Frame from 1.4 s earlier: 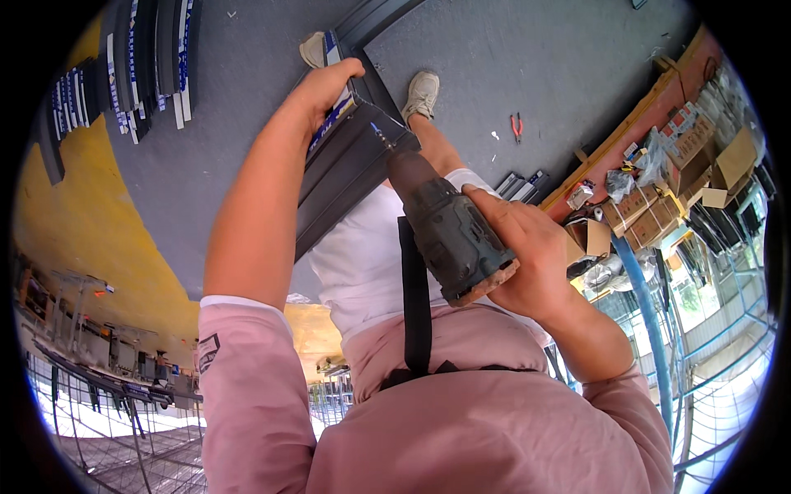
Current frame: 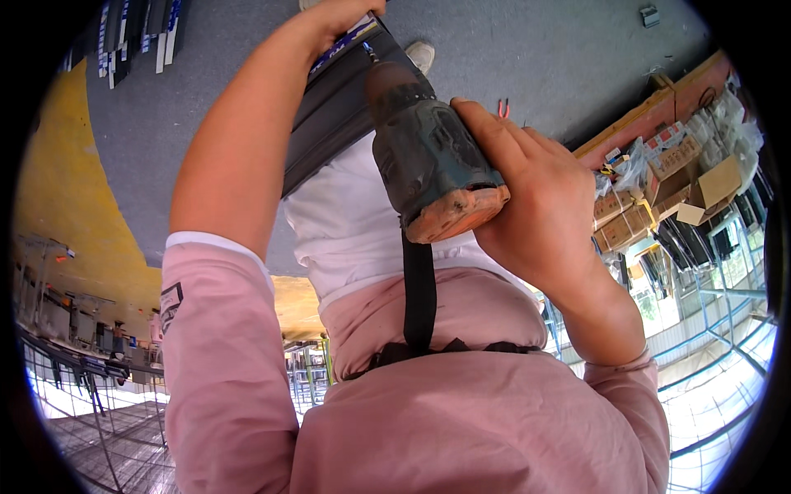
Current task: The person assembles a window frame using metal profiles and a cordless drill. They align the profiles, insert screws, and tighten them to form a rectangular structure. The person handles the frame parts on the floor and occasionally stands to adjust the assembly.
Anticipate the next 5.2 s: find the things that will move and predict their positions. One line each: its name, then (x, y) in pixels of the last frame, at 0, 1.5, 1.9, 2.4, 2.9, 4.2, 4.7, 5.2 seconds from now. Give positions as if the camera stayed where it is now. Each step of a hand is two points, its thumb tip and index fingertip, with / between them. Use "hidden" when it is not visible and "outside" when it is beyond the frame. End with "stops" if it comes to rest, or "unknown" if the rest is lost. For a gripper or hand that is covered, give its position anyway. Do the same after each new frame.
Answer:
cordless drill: (426, 154) (406, 136) (402, 127) (447, 172) (495, 216) (476, 215) (468, 187) (452, 182)
dark grey metal window frame: (340, 105) (337, 109) (339, 109) (342, 99) (372, 46) (372, 46) (322, 94) (319, 97)
small bluish screw: (367, 47) hidden hidden hidden hidden (342, 27) (336, 30) (336, 30)
small bluish screw: hidden hidden hidden hidden (332, 77) (429, 91) (423, 75) (411, 77)
left hand: (376, 11)/(367, 22) (387, 13)/(380, 32) (388, 11)/(381, 29) outside/(352, 20) (340, 77)/(358, 75) outside/(286, 25) (362, 3)/(363, 24) outside/(368, 12)
right hand: (471, 181)/(462, 108) (478, 148)/(462, 90) (474, 136)/(453, 78) (517, 197)/(498, 107) (513, 239)/(524, 170) (506, 238)/(517, 171) (508, 211)/(507, 144) (495, 203)/(492, 138)

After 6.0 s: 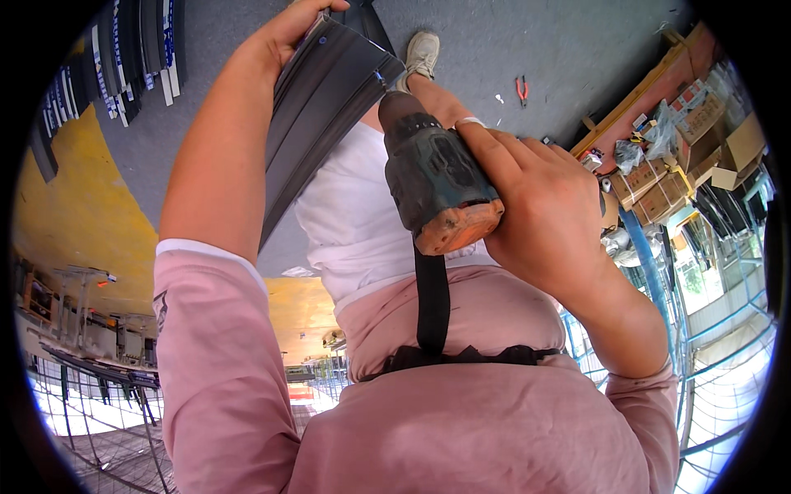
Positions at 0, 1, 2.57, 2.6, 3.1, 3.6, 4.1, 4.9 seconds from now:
cordless drill: (439, 179) (413, 148) (553, 178) (557, 175) (633, 106) outside outside outside
dark grey metal window frame: (324, 109) (343, 102) (289, 52) stops
left hand: (340, 5)/(342, 21) (355, 6)/(355, 32) outside outside outside outside outside outside
right hand: (494, 191)/(469, 127) (476, 147)/(453, 104) (550, 196)/(550, 190) (554, 192)/(554, 187) (634, 127)/(633, 110) outside unknown

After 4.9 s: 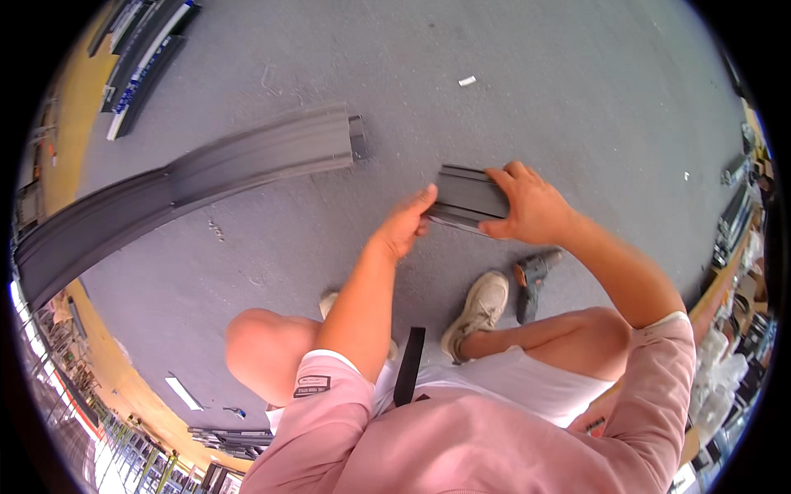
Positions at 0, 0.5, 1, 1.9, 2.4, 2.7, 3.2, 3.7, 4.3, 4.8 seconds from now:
cordless drill: (533, 277) (533, 277) (533, 277) (533, 277) (533, 277) (533, 277) (539, 275) (555, 204) (429, 137) (525, 107)
dark grey metal window frame: (173, 191) (173, 191) (173, 191) (181, 186) (184, 184) (188, 183) (85, 208) stops
short grey metal profile piece: (468, 198) (426, 162) (400, 170) (358, 127) (356, 138) (362, 128) stops
left hand: (433, 187)/(441, 205) (405, 178)/(408, 187) (393, 192)/(409, 189) (271, 168)/(297, 178) (278, 168)/(299, 180) (282, 169)/(302, 176) (317, 256)/(313, 256) (233, 322)/(233, 311) (285, 257)/(305, 237) (375, 189)/(401, 191)
right hand: (491, 235)/(492, 174) (478, 195)/(489, 158) (414, 178)/(406, 155) (369, 115)/(359, 105) (354, 116)/(349, 107) (405, 134)/(404, 117) (530, 302)/(555, 276) (601, 224)/(591, 210) (578, 211)/(492, 136) (593, 177)/(535, 129)

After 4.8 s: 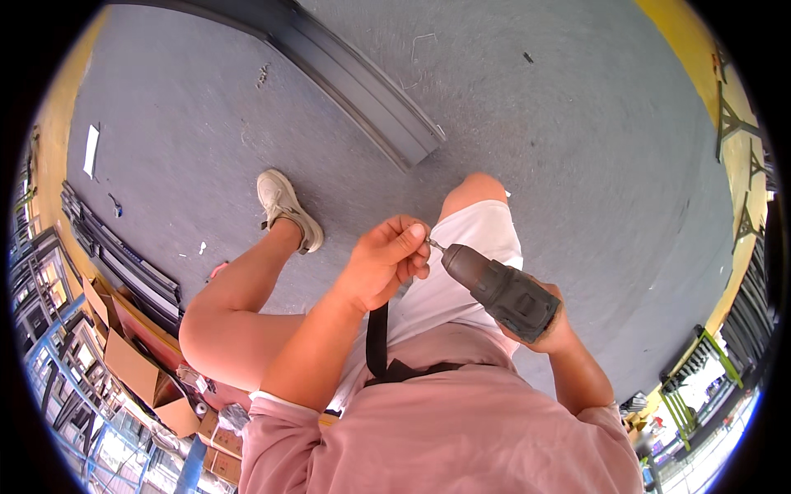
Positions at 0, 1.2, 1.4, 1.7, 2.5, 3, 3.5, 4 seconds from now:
cordless drill: (504, 291) (491, 197) (517, 163) (519, 146) (522, 151) (522, 151) (522, 151) (515, 154)
dark grey metal window frame: (315, 56) (341, 79) (347, 76) (350, 65) (356, 47) (345, 50) (352, 51) (354, 89)
small bluish screw: (426, 238) (418, 147) (446, 135) (478, 122) (527, 106) (527, 106) (527, 106) hidden
left hand: (414, 222)/(422, 235) (411, 174)/(402, 165) (409, 172)/(403, 166) (404, 173)/(400, 170) (377, 154)/(381, 152) (367, 157)/(367, 157) (378, 154)/(376, 159) (387, 151)/(389, 162)
right hand: (499, 320)/(500, 279) (497, 243)/(499, 191) (514, 194)/(530, 157) (526, 171)/(531, 138) (424, 150)/(413, 129) (417, 151)/(410, 131) (435, 153)/(425, 124) (524, 182)/(532, 147)

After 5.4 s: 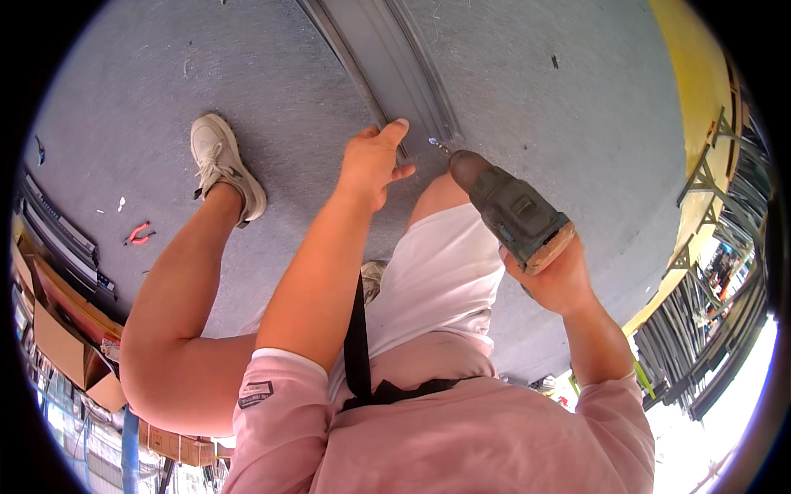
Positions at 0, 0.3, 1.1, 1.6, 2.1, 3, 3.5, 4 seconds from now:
cordless drill: (513, 212) (509, 219) (486, 256) (518, 224) (473, 206) (454, 196) (449, 191) (460, 184)
dark grey metal window frame: (383, 62) (379, 57) (387, 61) (385, 70) (393, 74) (391, 73) (391, 65) (401, 59)
small bluish screw: (433, 142) (424, 145) (404, 194) (435, 147) (404, 146) hidden hidden hidden
left hand: (402, 120)/(401, 135) (387, 118)/(380, 134) (397, 171)/(410, 197) (393, 110)/(406, 132) (400, 112)/(417, 124) (406, 110)/(412, 124) (406, 113)/(414, 128) (409, 107)/(427, 106)
right hand: (505, 259)/(514, 231) (504, 260)/(504, 236) (485, 296)/(492, 232) (511, 264)/(511, 238) (472, 247)/(479, 183) (476, 230)/(463, 172) (477, 210)/(466, 175) (488, 200)/(461, 155)

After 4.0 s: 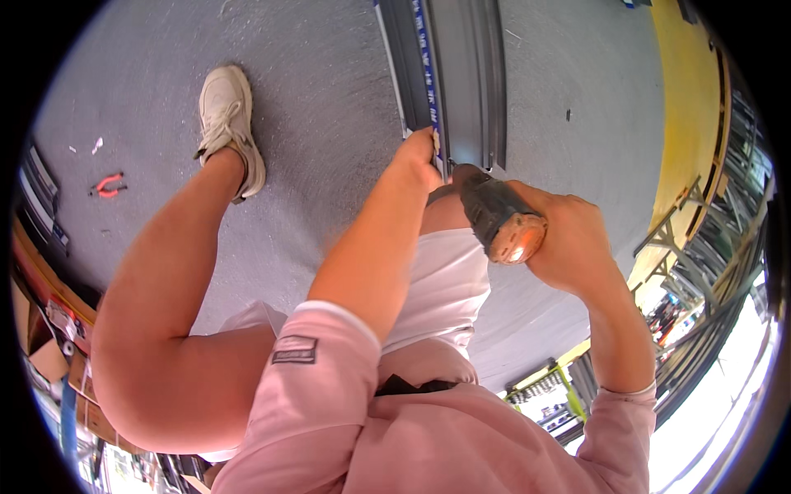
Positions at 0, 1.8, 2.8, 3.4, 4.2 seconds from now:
cordless drill: (498, 214) (505, 194) (351, 123) (212, 245) (207, 248)
dark grey metal window frame: (451, 77) (448, 49) outside stops
left hand: (441, 123)/(458, 128) (442, 130)/(450, 127) (142, 474)/(131, 459) (153, 389)/(152, 387) (153, 378)/(150, 378)
right hand: (523, 234)/(508, 190) (521, 226)/(522, 194) (384, 154)/(382, 128) (227, 259)/(230, 251) (214, 262)/(220, 247)

